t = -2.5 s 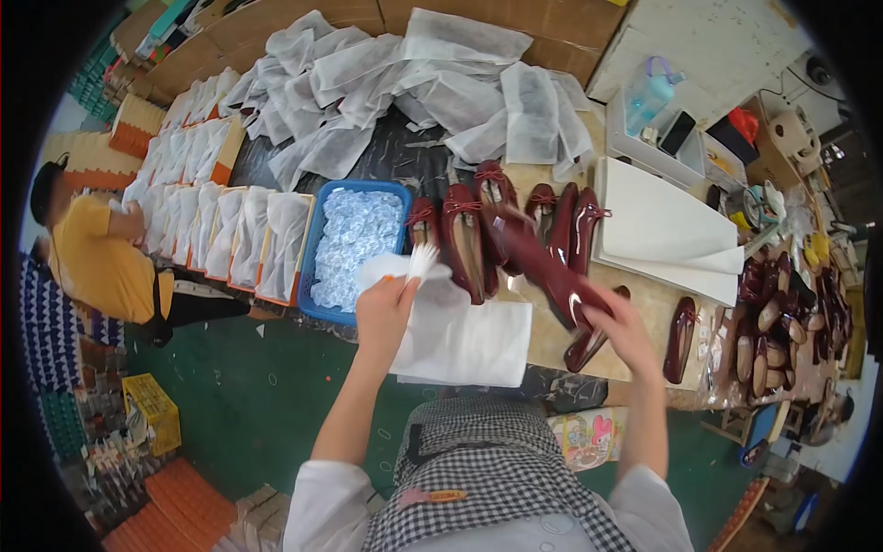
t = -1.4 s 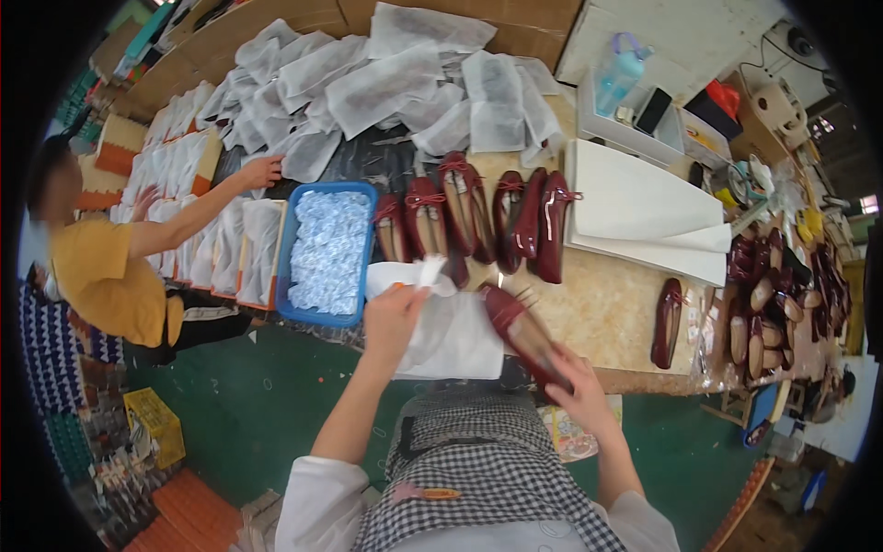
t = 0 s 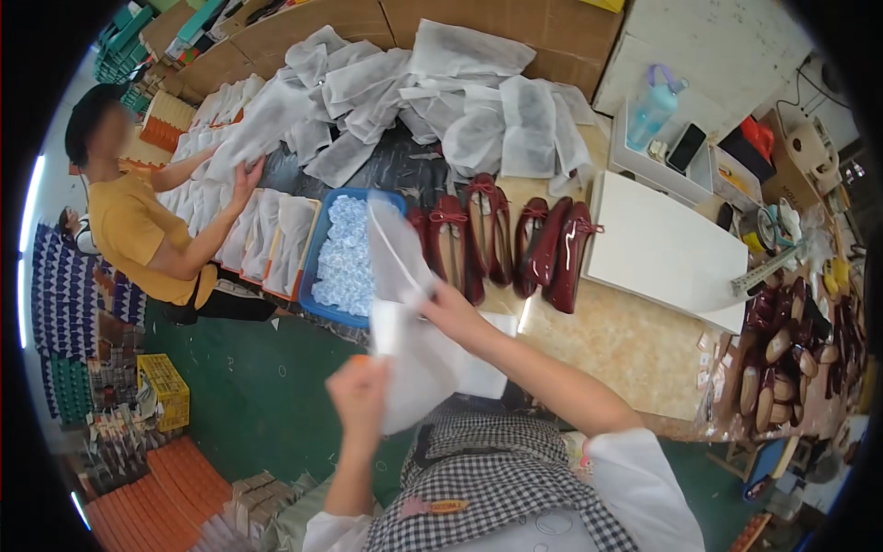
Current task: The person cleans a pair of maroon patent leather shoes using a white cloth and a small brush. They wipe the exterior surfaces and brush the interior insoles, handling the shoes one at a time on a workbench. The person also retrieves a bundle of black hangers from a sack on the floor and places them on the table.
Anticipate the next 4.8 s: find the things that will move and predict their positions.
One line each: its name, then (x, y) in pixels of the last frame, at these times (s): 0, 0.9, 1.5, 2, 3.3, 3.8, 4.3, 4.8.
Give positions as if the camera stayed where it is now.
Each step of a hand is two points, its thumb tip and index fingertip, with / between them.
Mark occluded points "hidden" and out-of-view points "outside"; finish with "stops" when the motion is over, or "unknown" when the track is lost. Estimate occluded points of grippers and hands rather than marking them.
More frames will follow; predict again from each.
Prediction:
maroon patent shoe: (570, 257) (570, 257) (570, 257) (570, 257) (562, 243) (414, 341) (300, 214) hidden
maroon patent shoe: (448, 243) (448, 243) (453, 249) (462, 253) stops
bunch of white fabric shoe bags: (407, 362) (386, 300) (366, 317) (361, 295) (357, 323) (332, 296) (308, 305) (365, 328)
left hand: (384, 361)/(380, 377) (403, 319)/(397, 329) (347, 309)/(341, 323) (362, 305)/(353, 319) (355, 314)/(352, 332) (365, 287)/(358, 301) (324, 327)/(323, 340) (360, 315)/(358, 333)
right hand: (411, 309)/(406, 305) (460, 327)/(450, 299) (464, 297)/(469, 275) (446, 309)/(456, 267) (536, 269)/(545, 264) (506, 360)/(491, 346) (343, 273)/(340, 261) (543, 290)/(560, 268)

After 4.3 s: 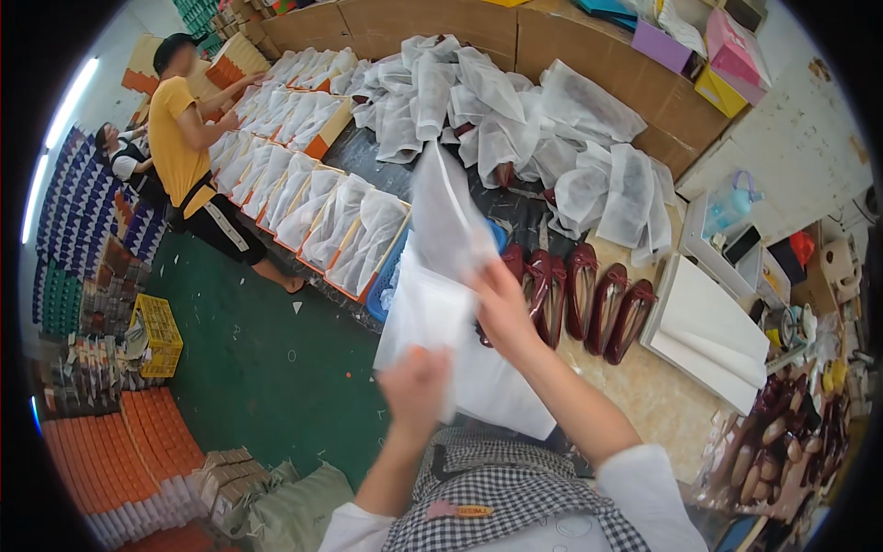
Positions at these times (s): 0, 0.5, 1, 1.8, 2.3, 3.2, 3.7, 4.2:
maroon patent shoe: (629, 322) (639, 317) (530, 360) hidden hidden hidden hidden hidden
maroon patent shoe: (604, 308) (604, 308) (604, 308) (593, 320) (453, 89) hidden hidden hidden
maroon patent shoe: (581, 290) (581, 290) (581, 290) (581, 290) (581, 290) (581, 291) (522, 370) hidden
bunch of white fabric shoe bags: (421, 324) (463, 357) (476, 338) (457, 328) (428, 323) (466, 326) (438, 331) (401, 279)
left hand: (437, 353)/(429, 365) (461, 343)/(453, 360) (493, 365)/(487, 367) (477, 320)/(463, 333) (420, 325)/(421, 343) (485, 335)/(472, 348) (478, 341)/(465, 357) (381, 279)/(389, 308)
right hand: (464, 299)/(453, 283) (605, 347)/(625, 331) (518, 377)/(514, 348) (596, 366)/(601, 338) (446, 322)/(441, 309) (576, 320)/(584, 305) (544, 374)/(527, 365) (409, 288)/(408, 289)

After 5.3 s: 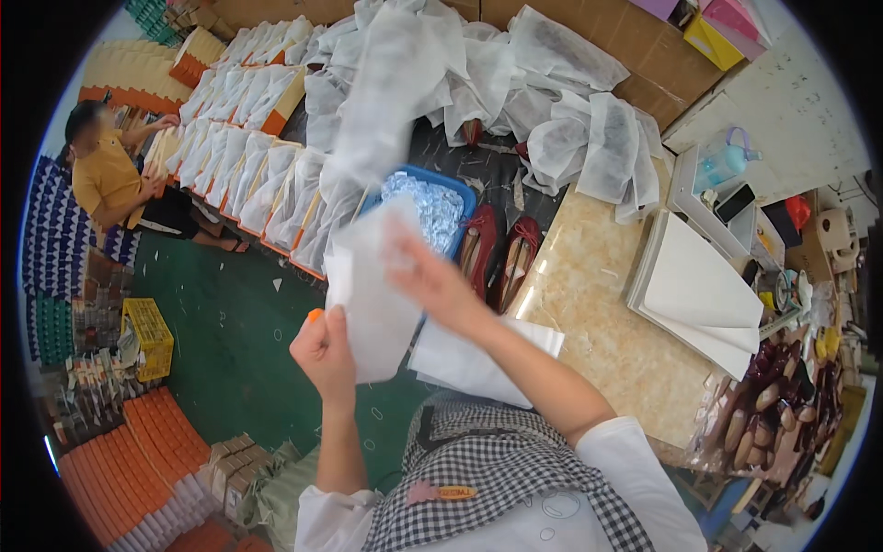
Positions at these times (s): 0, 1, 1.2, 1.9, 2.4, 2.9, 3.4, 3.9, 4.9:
maroon patent shoe: (517, 262) (492, 377) (518, 149) (532, 90) (532, 90) (532, 90) (532, 90) hidden hidden
maroon patent shoe: hidden hidden hidden (512, 261) (548, 283) (371, 140) hidden hidden hidden
maroon patent shoe: (477, 250) (477, 250) (477, 250) (477, 250) (477, 250) (477, 250) (527, 270) (598, 354) (530, 368)
bunch of white fabric shoe bags: (373, 297) (408, 308) (402, 281) (390, 347) (385, 320) hidden hidden hidden hidden
white fabric shoe bag: hidden hidden hidden hidden hidden (479, 354) (479, 349) (486, 349) (517, 360)
left hand: (353, 312)/(347, 345) (471, 347)/(471, 344) (427, 330)/(428, 330) (407, 342)/(415, 344) (429, 324)/(425, 320) (434, 354)/(430, 341) (545, 373)/(532, 363) (525, 364)/(517, 360) (539, 412)/(546, 403)
right hand: (396, 284)/(392, 256) (514, 372)/(508, 362) (491, 279)/(486, 259) (528, 287)/(534, 272) (561, 332)/(566, 298) (431, 273)/(435, 226) (529, 306)/(539, 274) (605, 396)/(611, 362) (547, 386)/(537, 369)

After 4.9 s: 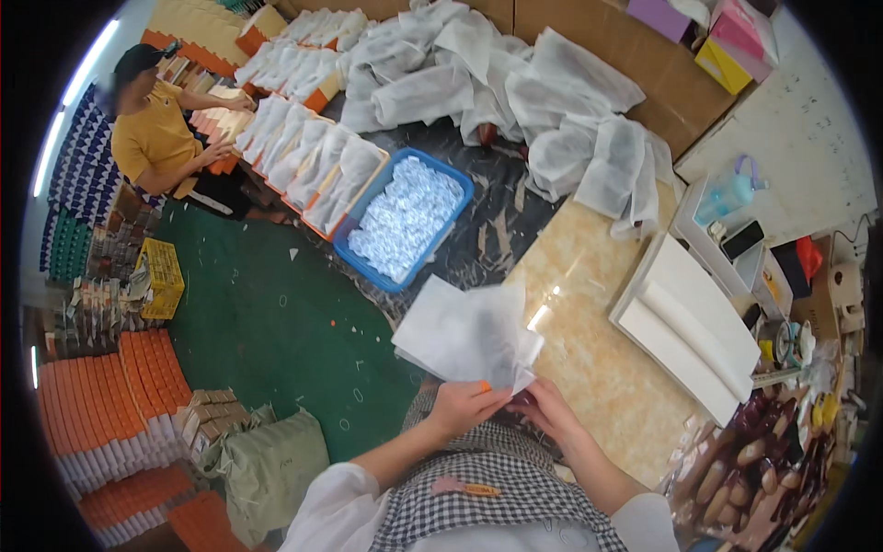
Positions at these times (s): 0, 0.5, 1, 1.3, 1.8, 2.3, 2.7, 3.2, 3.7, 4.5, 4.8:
left hand: (498, 397)/(506, 388) (432, 319)/(459, 292) (444, 543)/outside outside outside outside (389, 540)/(396, 537) (387, 538)/(393, 532) (383, 540)/(393, 536) outside outside
right hand: (513, 374)/(509, 358) (468, 305)/(464, 272) outside outside outside outside (382, 538)/(373, 531) (381, 541)/(377, 531) (392, 541)/(381, 532) outside outside

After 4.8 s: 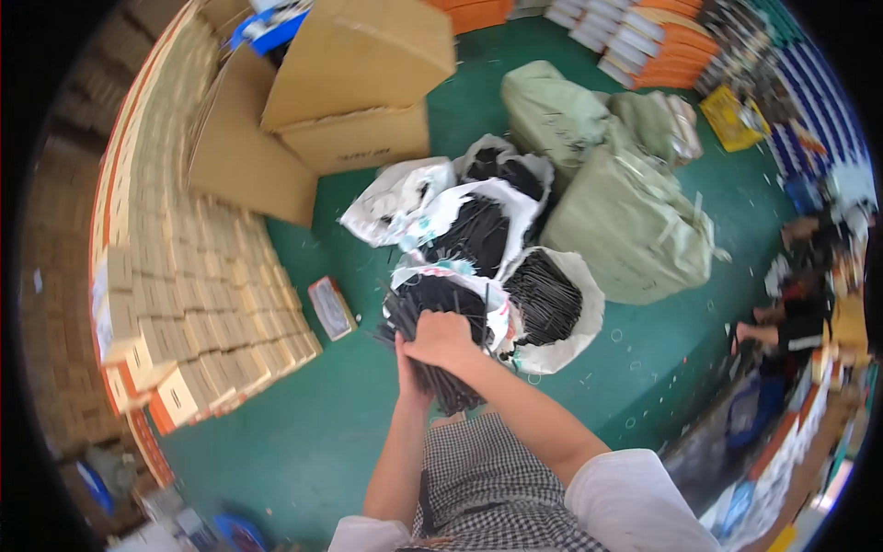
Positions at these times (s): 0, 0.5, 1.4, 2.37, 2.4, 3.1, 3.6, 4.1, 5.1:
bundle of black plastic sticks: (435, 345) (542, 425) outside outside stops
left hand: (396, 332)/(431, 322) (529, 399)/(550, 410) outside outside outside outside outside outside outside
right hand: (408, 343)/(433, 328) (525, 400)/(544, 404) outside outside outside outside outside outside outside

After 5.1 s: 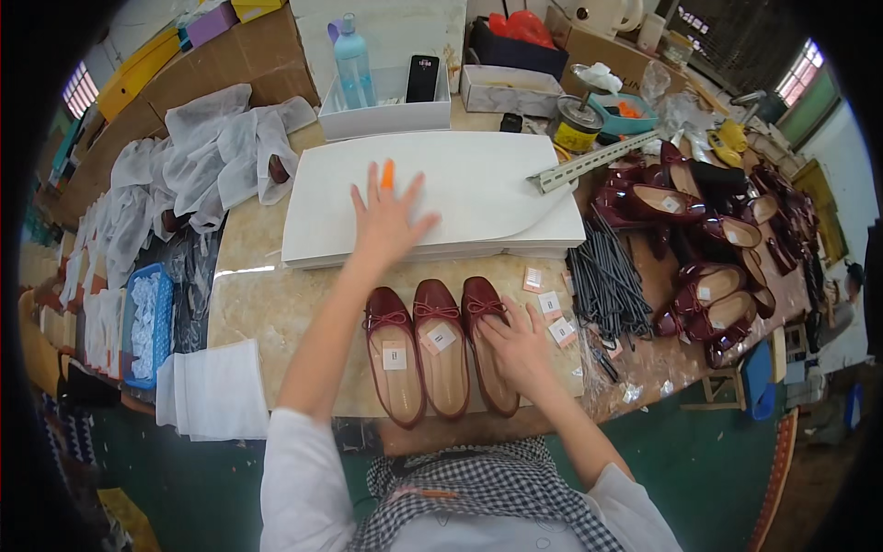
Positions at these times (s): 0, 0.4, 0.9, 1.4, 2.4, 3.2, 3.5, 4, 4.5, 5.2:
maroon patent shoe: (441, 348) (441, 348) (441, 348) (441, 348) (441, 348) (435, 329) (439, 327) (451, 303) stops
maroon patent shoe: (490, 345) (501, 345) (501, 345) (489, 336) (500, 321) (500, 321) (500, 321) (500, 321) (500, 321) hidden
sheet of white stuffing paper: (435, 186) (504, 211) (483, 370) (487, 323) hidden (480, 305) (480, 305) hidden hidden hidden
sheet of white stuffing paper: hidden (440, 191) (440, 191) (440, 191) (473, 352) (421, 320) (431, 323) hidden hidden hidden
sheet of white stuffing paper: hidden hidden hidden hidden (439, 194) (439, 194) (439, 194) (439, 194) (439, 194) (475, 281)
left hand: (438, 224)/(427, 184) (476, 282)/(472, 264) (486, 339)/(474, 304) (529, 409)/(509, 379) (487, 384)/(489, 366) (494, 409)/(472, 385) (499, 406)/(470, 389) (485, 342)/(466, 334) (438, 275)/(517, 265) (470, 337)/(469, 329)
right hand: (506, 342)/(493, 321) (533, 343)/(527, 312) (497, 380)/(505, 327) (492, 344)/(489, 313) (498, 357)/(482, 344) (438, 334)/(435, 315) (444, 316)/(454, 279) (454, 318)/(461, 270) (478, 325)/(452, 301) (521, 302)/(508, 285)

